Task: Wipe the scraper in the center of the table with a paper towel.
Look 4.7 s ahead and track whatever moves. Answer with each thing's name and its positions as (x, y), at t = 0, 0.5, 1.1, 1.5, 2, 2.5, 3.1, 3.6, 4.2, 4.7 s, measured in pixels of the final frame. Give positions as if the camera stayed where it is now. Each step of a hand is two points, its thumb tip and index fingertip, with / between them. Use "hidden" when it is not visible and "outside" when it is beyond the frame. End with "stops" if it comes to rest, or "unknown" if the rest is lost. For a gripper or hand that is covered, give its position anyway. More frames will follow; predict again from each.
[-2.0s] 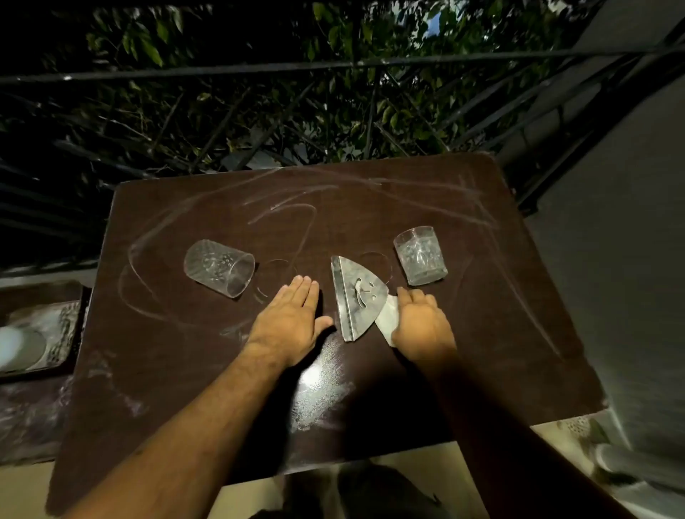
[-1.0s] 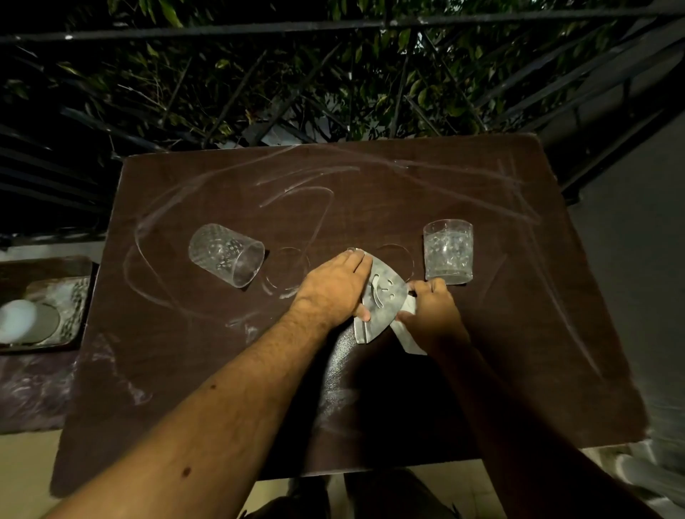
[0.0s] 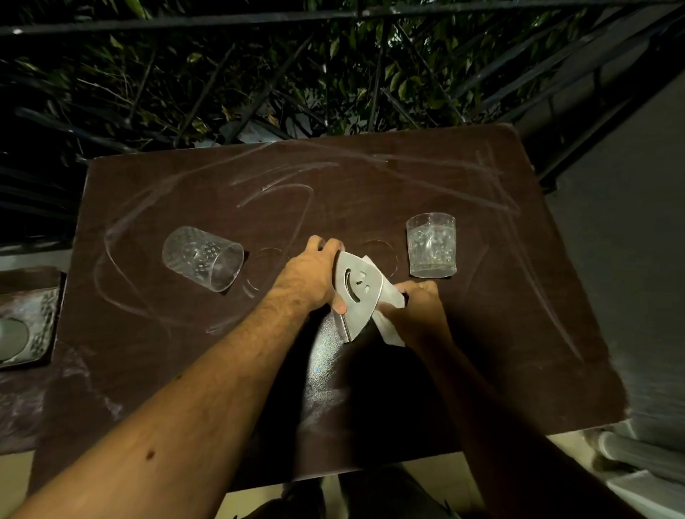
metal fan-shaped scraper (napkin holder): (356, 292) (337, 303) (321, 321) (306, 337) (297, 336) (293, 348) (308, 343) (183, 341) outside outside
white paper towel: (390, 303) (363, 286) (323, 290) (293, 304) (293, 323) (294, 340) (310, 339) (184, 336) outside outside
left hand: (339, 321)/(342, 256) (331, 324)/(315, 272) (308, 327)/(285, 296) (295, 338)/(271, 316) (288, 342)/(263, 324) (275, 346)/(257, 341) (272, 349)/(280, 327) (144, 359)/(150, 324) outside outside
right hand: (378, 304)/(391, 295) (369, 294)/(361, 277) (354, 316)/(340, 283) (344, 330)/(318, 318) (328, 342)/(306, 327) (339, 359)/(313, 338) (331, 356)/(329, 330) (214, 350)/(203, 323) (24, 382)/(18, 355) outside

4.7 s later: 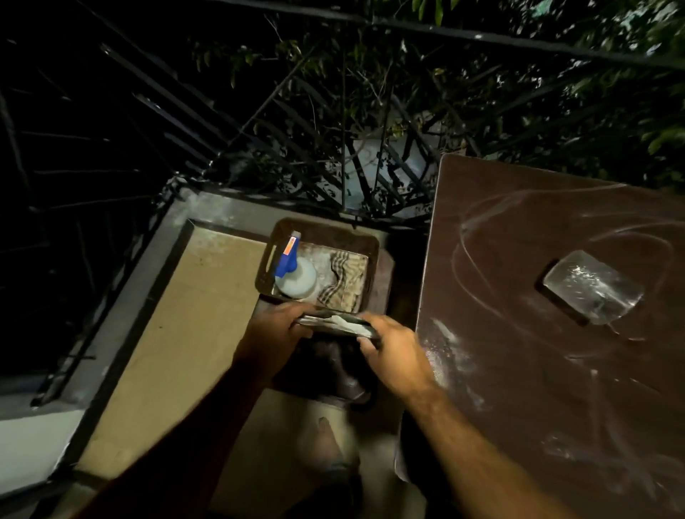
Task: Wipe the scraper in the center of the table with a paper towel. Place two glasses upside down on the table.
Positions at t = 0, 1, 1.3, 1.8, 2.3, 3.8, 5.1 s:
metal fan-shaped scraper (napkin holder): (337, 324) (311, 329) stops
white paper towel: (338, 323) (315, 329) (315, 329) (309, 325) stops
clear patterned glass: (592, 288) (592, 288) (592, 288) (592, 288) (592, 288) (640, 270) (641, 283)
left hand: (307, 331)/(314, 311) (284, 327)/(284, 312) (284, 330)/(283, 309) (297, 338)/(292, 311) (398, 331)/(390, 276) outside/(672, 260) (675, 319)/(676, 256)
right hand: (360, 341)/(355, 316) (326, 334)/(326, 318) (327, 337)/(328, 317) (359, 341)/(355, 327) (477, 316)/(473, 294) outside outside

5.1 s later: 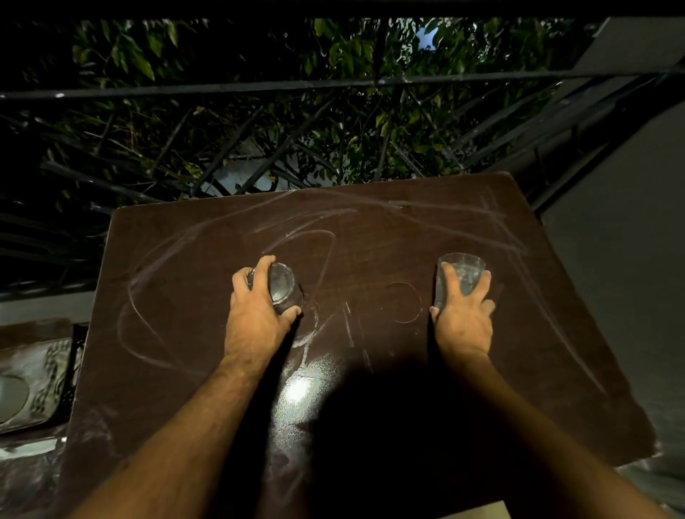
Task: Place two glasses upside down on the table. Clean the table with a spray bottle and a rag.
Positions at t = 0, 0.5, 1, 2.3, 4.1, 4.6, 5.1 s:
clear patterned glass: (278, 287) (278, 287) (280, 288) (88, 384) hidden hidden outside
clear patterned glass: (459, 280) (394, 281) (380, 283) (234, 369) (19, 489) (7, 485) (5, 486)
left hand: (302, 311)/(275, 258) (302, 311)/(274, 258) (305, 311)/(273, 255) (95, 427)/(45, 363) unknown
right hand: (433, 308)/(451, 265) (384, 286)/(401, 253) (354, 296)/(396, 250) (189, 386)/(238, 344) outside/(21, 465) outside/(29, 457) (20, 384)/(27, 347)

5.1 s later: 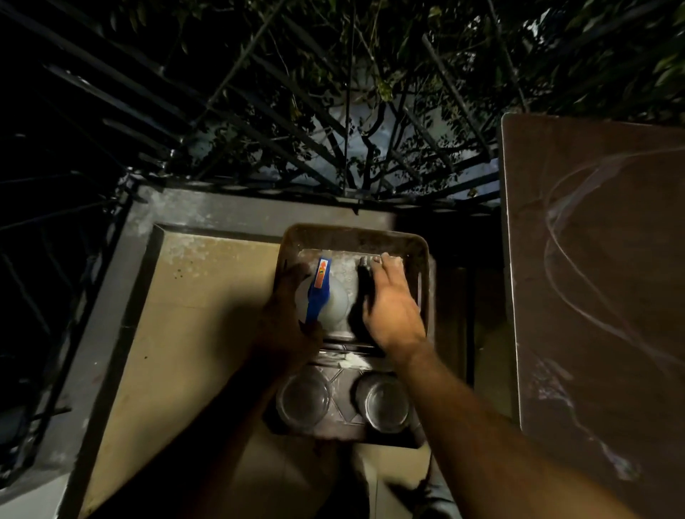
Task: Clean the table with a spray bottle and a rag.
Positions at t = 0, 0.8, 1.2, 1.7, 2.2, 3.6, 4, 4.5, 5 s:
spray bottle with blue nozzle: (320, 296) (320, 293) (335, 287) (473, 352) outside outside outside outside outside
checkered rag: (375, 268) (379, 273) (403, 308) (534, 348) outside outside outside outside outside
left hand: (317, 316)/(301, 266) (334, 292)/(324, 273) (362, 268)/(352, 244) (517, 300)/(532, 284) outside outside outside outside outside
right hand: (371, 296)/(374, 257) (377, 291)/(378, 260) (419, 299)/(398, 278) (581, 329)/(544, 317) outside outside outside outside outside

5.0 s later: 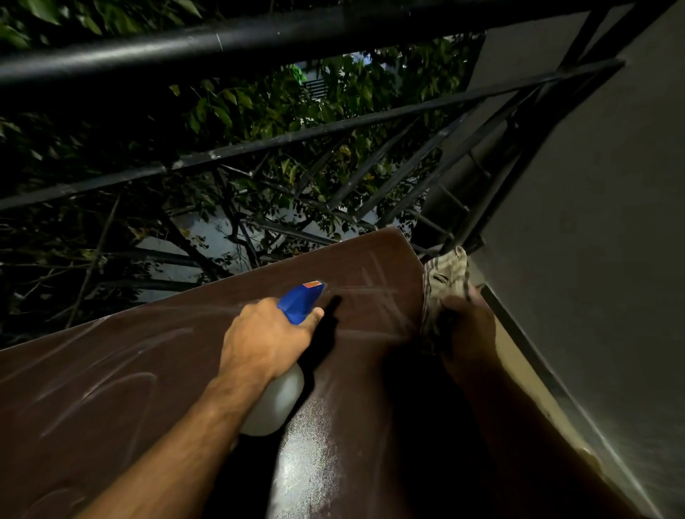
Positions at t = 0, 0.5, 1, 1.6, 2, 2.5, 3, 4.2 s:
spray bottle with blue nozzle: (279, 366) (280, 366) (283, 361) (262, 384) (200, 421) (108, 438) (87, 447) outside
checkered rag: (444, 294) (340, 306) (339, 281) (347, 264) (344, 277) (237, 320) (221, 314) (149, 317)
left hand: (322, 306)/(296, 328) (314, 316)/(301, 313) (321, 300)/(296, 322) (287, 319)/(270, 340) (235, 347)/(211, 374) (144, 358)/(125, 390) (125, 364)/(111, 392) outside
right hand: (439, 302)/(437, 274) (326, 353)/(330, 319) (345, 321)/(338, 293) (343, 292)/(334, 263) (344, 292)/(341, 260) (247, 331)/(233, 305) (227, 342)/(216, 308) (156, 331)/(150, 303)

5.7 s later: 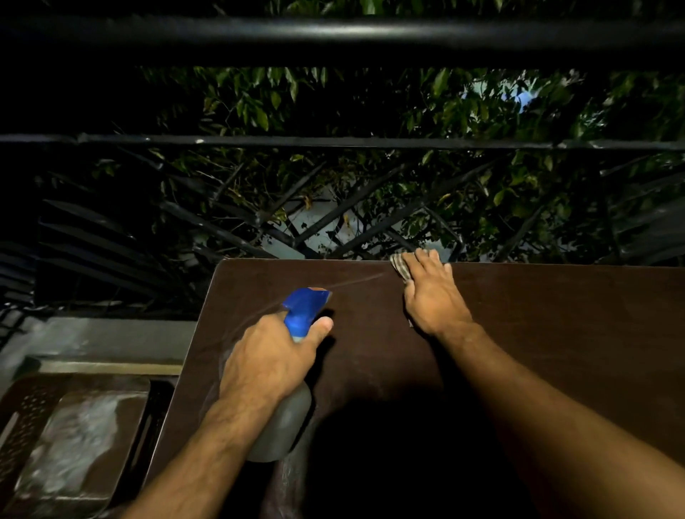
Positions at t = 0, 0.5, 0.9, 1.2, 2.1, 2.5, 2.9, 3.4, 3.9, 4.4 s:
spray bottle with blue nozzle: (286, 385) (247, 399) (206, 402) (181, 410) (133, 421) (127, 434) (126, 442) outside outside outside
checkered rag: (404, 268) (339, 292) (305, 337) (296, 296) (236, 282) (208, 317) (195, 330) (228, 368) (194, 420) outside
left hand: (329, 313)/(303, 341) (294, 325)/(265, 338) (244, 322)/(225, 352) (225, 329)/(205, 357) (179, 341)/(158, 370) (170, 345)/(160, 374) (173, 363)/(144, 386) (151, 478)/(130, 518) outside outside
right hand: (411, 278)/(410, 249) (354, 300)/(346, 267) (313, 360)/(295, 325) (306, 307)/(299, 273) (243, 299)/(239, 266) (222, 318)/(207, 288) (188, 365)/(176, 340) (239, 380)/(227, 347) (209, 433)/(190, 398) outside

